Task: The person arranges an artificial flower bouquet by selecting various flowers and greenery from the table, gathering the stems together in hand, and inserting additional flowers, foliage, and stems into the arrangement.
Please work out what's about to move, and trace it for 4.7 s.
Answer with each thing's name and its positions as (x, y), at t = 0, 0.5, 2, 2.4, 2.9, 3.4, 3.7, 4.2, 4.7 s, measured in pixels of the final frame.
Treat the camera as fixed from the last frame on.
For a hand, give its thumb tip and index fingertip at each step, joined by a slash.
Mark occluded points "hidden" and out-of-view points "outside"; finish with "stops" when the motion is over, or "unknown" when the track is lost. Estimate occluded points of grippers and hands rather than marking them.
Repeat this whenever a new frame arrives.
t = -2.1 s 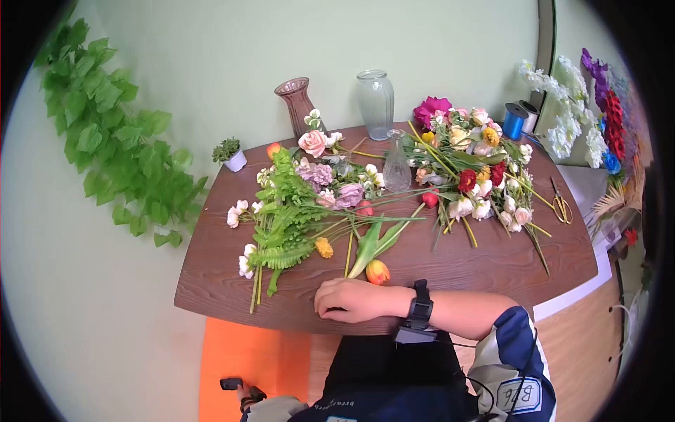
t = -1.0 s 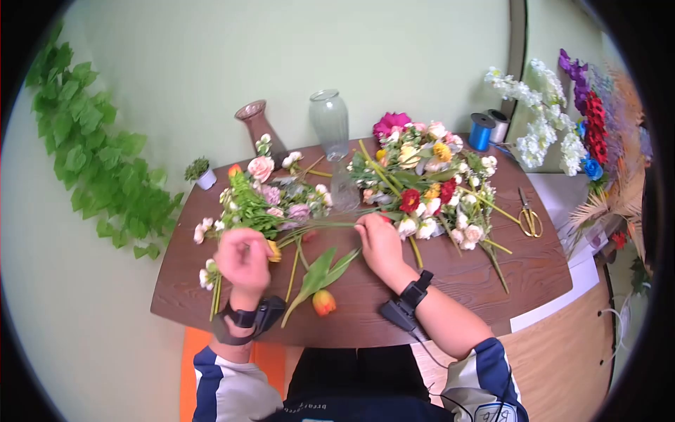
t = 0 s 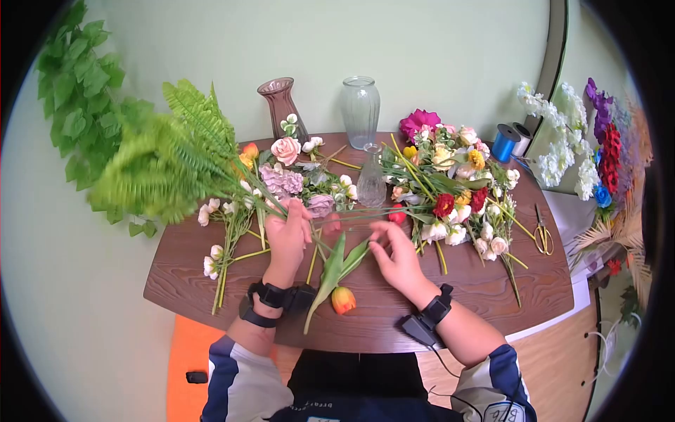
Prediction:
green fern bunch with yellow flower: (206, 164) (255, 155) (261, 137) (274, 137) (287, 128) (290, 129) (277, 135) (317, 137) (346, 137)
red carnation stem: (442, 206) (442, 206) (352, 90) (305, 84) (334, 90) (366, 100) (318, 94) (359, 155) (351, 170)
left hand: (296, 201)/(308, 215) (331, 211)/(337, 208) (290, 197)/(302, 203) (304, 200)/(315, 204) (305, 202)/(319, 206) (305, 203)/(318, 206) (301, 201)/(312, 210) (322, 207)/(327, 207) (321, 204)/(332, 210)
right hand: (374, 245)/(377, 224) (395, 230)/(393, 219) (399, 237)/(404, 203) (398, 232)/(410, 209) (390, 233)/(403, 210) (378, 244)/(375, 237) (375, 246)/(373, 240) (373, 248)/(371, 242) (379, 242)/(377, 231)

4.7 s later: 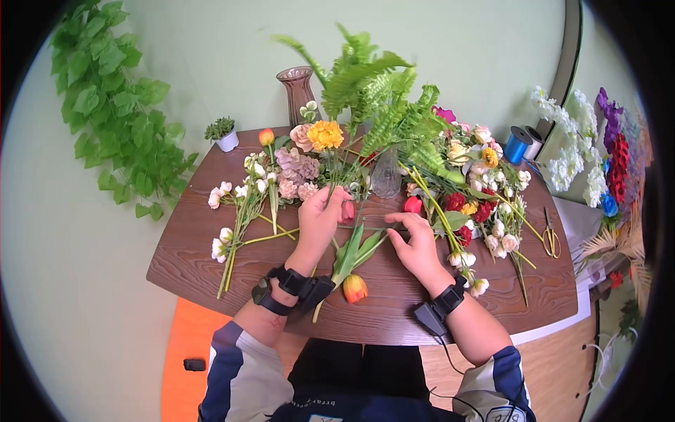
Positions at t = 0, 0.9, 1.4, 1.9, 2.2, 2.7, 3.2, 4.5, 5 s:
green fern bunch with yellow flower: (364, 127) (323, 127) (307, 122) (278, 121) (272, 124) (290, 134) (315, 122) (417, 166) (405, 154)
white peony stem with two blooms: (458, 253) (474, 249) (474, 249) (472, 250) (473, 251) (473, 251) (492, 236) (495, 218) (474, 194)
white peony stem with leaf: (472, 280) (494, 273) (494, 269) (493, 269) (494, 271) (494, 271) (511, 246) (476, 258) (471, 259)
left hand: (339, 188)/(349, 195) (324, 186)/(332, 197) (311, 186)/(316, 192) (303, 184)/(309, 189) (302, 183)/(311, 188) (324, 190)/(333, 209) (335, 203)/(322, 222) (367, 220)/(373, 227) (376, 227)/(374, 229)
right hand: (393, 231)/(392, 220) (435, 201)/(436, 197) (436, 202)/(447, 187) (427, 207)/(438, 191) (429, 206)/(443, 189) (428, 205)/(437, 193) (428, 205)/(428, 195) (395, 241)/(393, 219) (386, 242)/(385, 220)

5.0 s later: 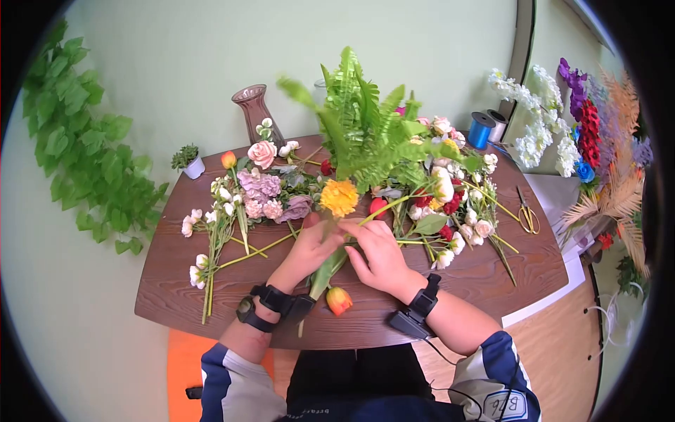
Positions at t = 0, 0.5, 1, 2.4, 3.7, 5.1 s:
green fern bunch with yellow flower: (361, 158) (382, 169) (409, 193) (339, 149) (326, 138) (308, 159)
white peony stem with two blooms: (435, 187) (435, 208) hidden (408, 159) (357, 147) (363, 160)
left hand: (341, 234)/(341, 236) (346, 243)/(345, 235) (348, 243)/(341, 241) (318, 212)/(318, 217) (314, 212)/(314, 214) (319, 224)/(325, 238)
right hand: (352, 248)/(346, 226) (351, 253)/(344, 236) (366, 235)/(362, 227) (359, 244)/(353, 235) (327, 403)/(331, 398) (308, 345)/(305, 346)

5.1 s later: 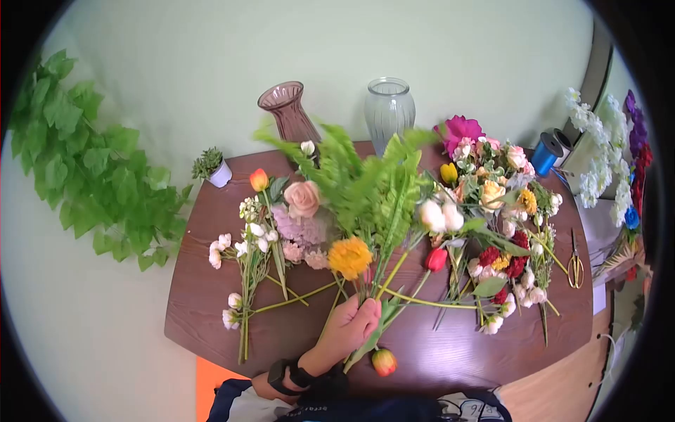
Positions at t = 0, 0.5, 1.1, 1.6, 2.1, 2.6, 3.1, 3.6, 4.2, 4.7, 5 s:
green fern bunch with yellow flower: (364, 211) (310, 207) (313, 212) (332, 199) (337, 222) (297, 224) (261, 232) (256, 235) (260, 243) stops
white peony stem with two blooms: (435, 222) (411, 200) (398, 224) (413, 205) (441, 230) (386, 189) (302, 183) (235, 208) (219, 242) (278, 162) (241, 218)
left hand: (373, 301)/(379, 317) (337, 287)/(359, 300) (334, 287)/(359, 300) (349, 283)/(360, 297) (363, 298)/(373, 313) (349, 296)/(357, 287) (336, 293)/(343, 287) (310, 293)/(328, 274) (327, 289)/(327, 263) stops
right hand: (340, 367)/(336, 365) (345, 382)/(341, 374) outside (371, 324)/(370, 309) (359, 334)/(358, 306) (361, 335)/(359, 319) (362, 332)/(362, 324) (375, 308)/(366, 308) (373, 307)/(365, 305) (379, 305)/(371, 305) (369, 313)/(364, 309)

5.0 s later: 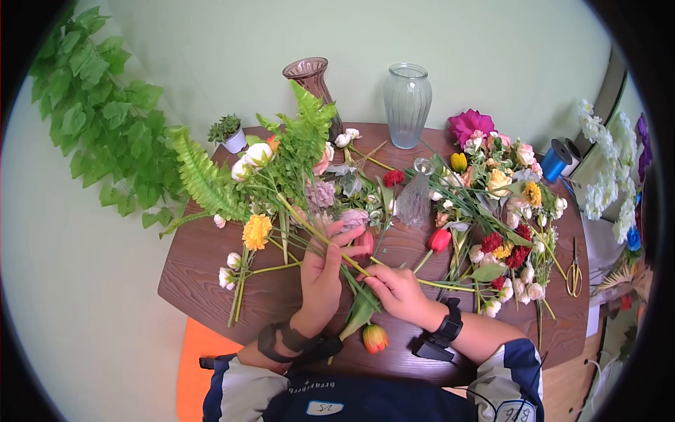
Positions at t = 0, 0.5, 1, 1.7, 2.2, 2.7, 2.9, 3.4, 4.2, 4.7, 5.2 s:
green fern bunch with yellow flower: (274, 195) (267, 196) (269, 192) (271, 196) (300, 187) (289, 191) (273, 200) stops
white peony stem with two blooms: (255, 168) (238, 173) (247, 170) (249, 168) (278, 156) (297, 166) (255, 197) (286, 154) (274, 163) (280, 158) (282, 160)
left hand: (331, 243)/(338, 222) (331, 248)/(338, 229) (332, 247)/(341, 229) (340, 252)/(347, 230) (353, 254)/(365, 240) (346, 257)/(359, 241) (334, 250)/(349, 237) (336, 242)/(347, 236) stops

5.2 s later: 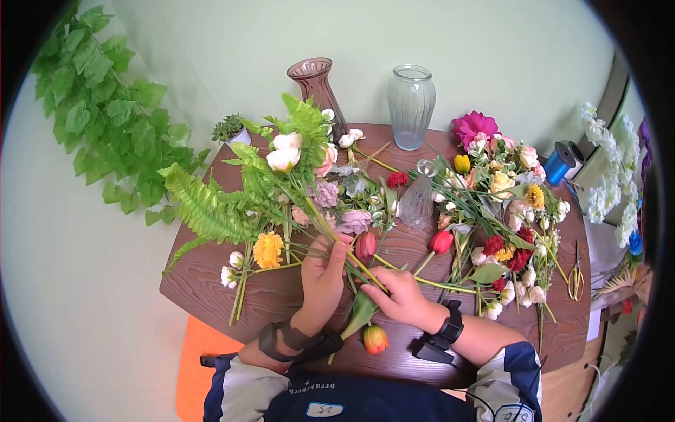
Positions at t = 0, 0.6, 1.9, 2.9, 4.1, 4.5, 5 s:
green fern bunch with yellow flower: (272, 200) (277, 203) (274, 210) (276, 209) (280, 210) (281, 211) (282, 215)
white peony stem with two blooms: (286, 160) (296, 159) (258, 196) (270, 186) (286, 175) (276, 186) (284, 185)
left hand: (340, 243)/(347, 238) (355, 250)/(352, 239) (358, 252)/(355, 240) (356, 249)/(362, 245) (360, 253)/(364, 239) (363, 255)/(364, 240) (366, 259)/(367, 244)
right hand: (365, 288)/(366, 279) (365, 288)/(367, 284) (372, 278)/(365, 269) (368, 282)/(366, 277) (374, 275)/(365, 259) (370, 280)/(362, 263) (374, 275)/(365, 265)

